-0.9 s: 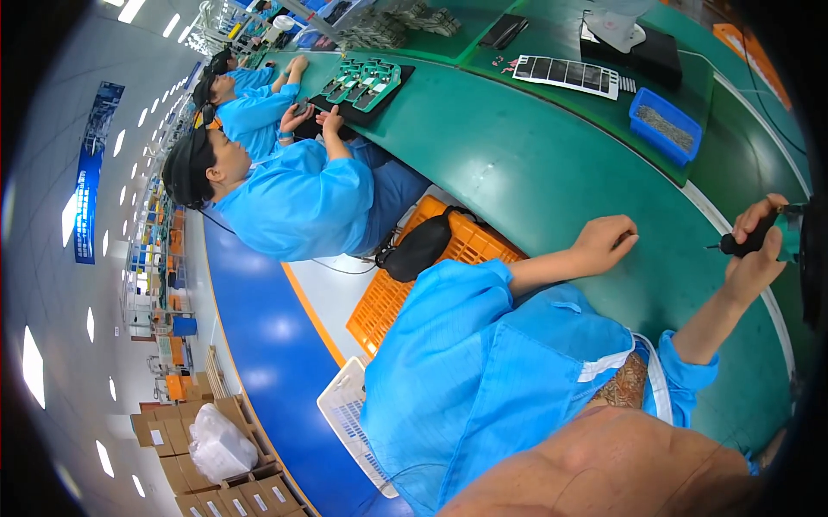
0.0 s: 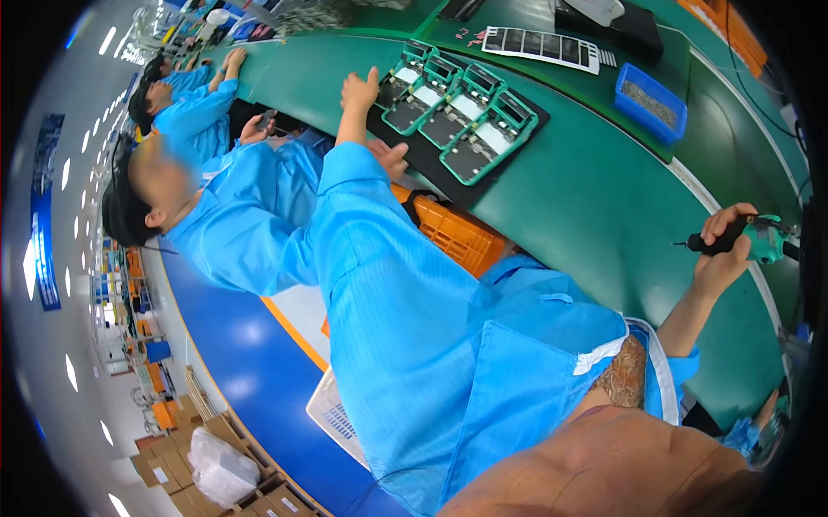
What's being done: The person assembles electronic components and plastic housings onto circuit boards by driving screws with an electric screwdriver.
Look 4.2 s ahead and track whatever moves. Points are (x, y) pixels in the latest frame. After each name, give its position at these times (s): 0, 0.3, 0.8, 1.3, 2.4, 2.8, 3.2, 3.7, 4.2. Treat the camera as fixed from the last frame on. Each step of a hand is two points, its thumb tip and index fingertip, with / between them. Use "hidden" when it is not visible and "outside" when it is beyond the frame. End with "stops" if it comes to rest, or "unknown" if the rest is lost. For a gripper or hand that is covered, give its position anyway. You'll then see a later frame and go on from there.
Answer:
green and black electric screwdriver: (748, 239) (708, 214) (503, 88) (537, 106) (551, 119) (529, 107) (487, 97) (455, 78) (491, 76)
left hand: (368, 76)/(348, 77) (402, 83)/(394, 81) (404, 95)/(398, 88) (461, 32)/(462, 27) (454, 19)/(459, 20) (474, 95)/(475, 93) (487, 133)/(480, 124) (482, 129)/(474, 119) (460, 33)/(460, 29)
right hand: (746, 235)/(735, 195) (705, 212)/(697, 175) (476, 92)/(514, 72) (522, 126)/(551, 99) (527, 119)/(551, 108) (506, 103)/(545, 96) (460, 65)/(514, 84) (425, 83)/(479, 69) (473, 88)/(504, 67)

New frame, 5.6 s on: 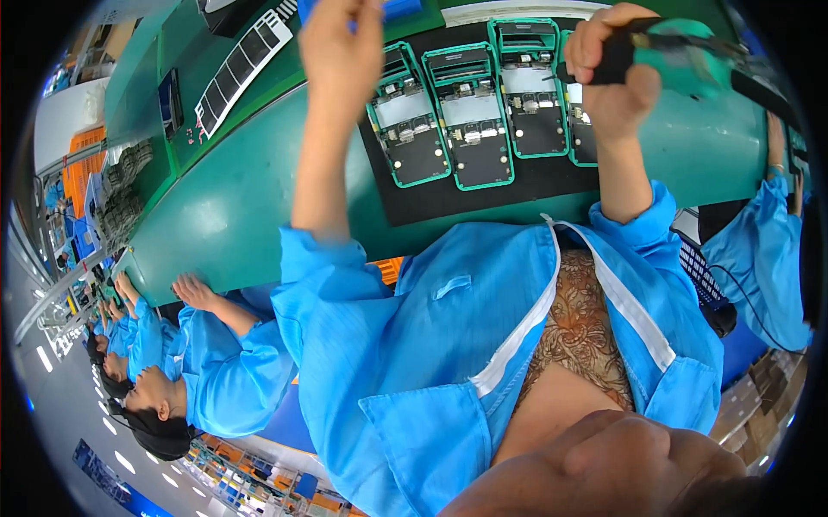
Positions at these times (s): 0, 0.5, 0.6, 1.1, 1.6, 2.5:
green and black electric screwdriver: (651, 57) (628, 79) (619, 88) (584, 66) (565, 61) (525, 60)
left hand: outside (494, 117)/(485, 112) (494, 116)/(480, 113) (471, 86)/(448, 59) outside (357, 6)/outside

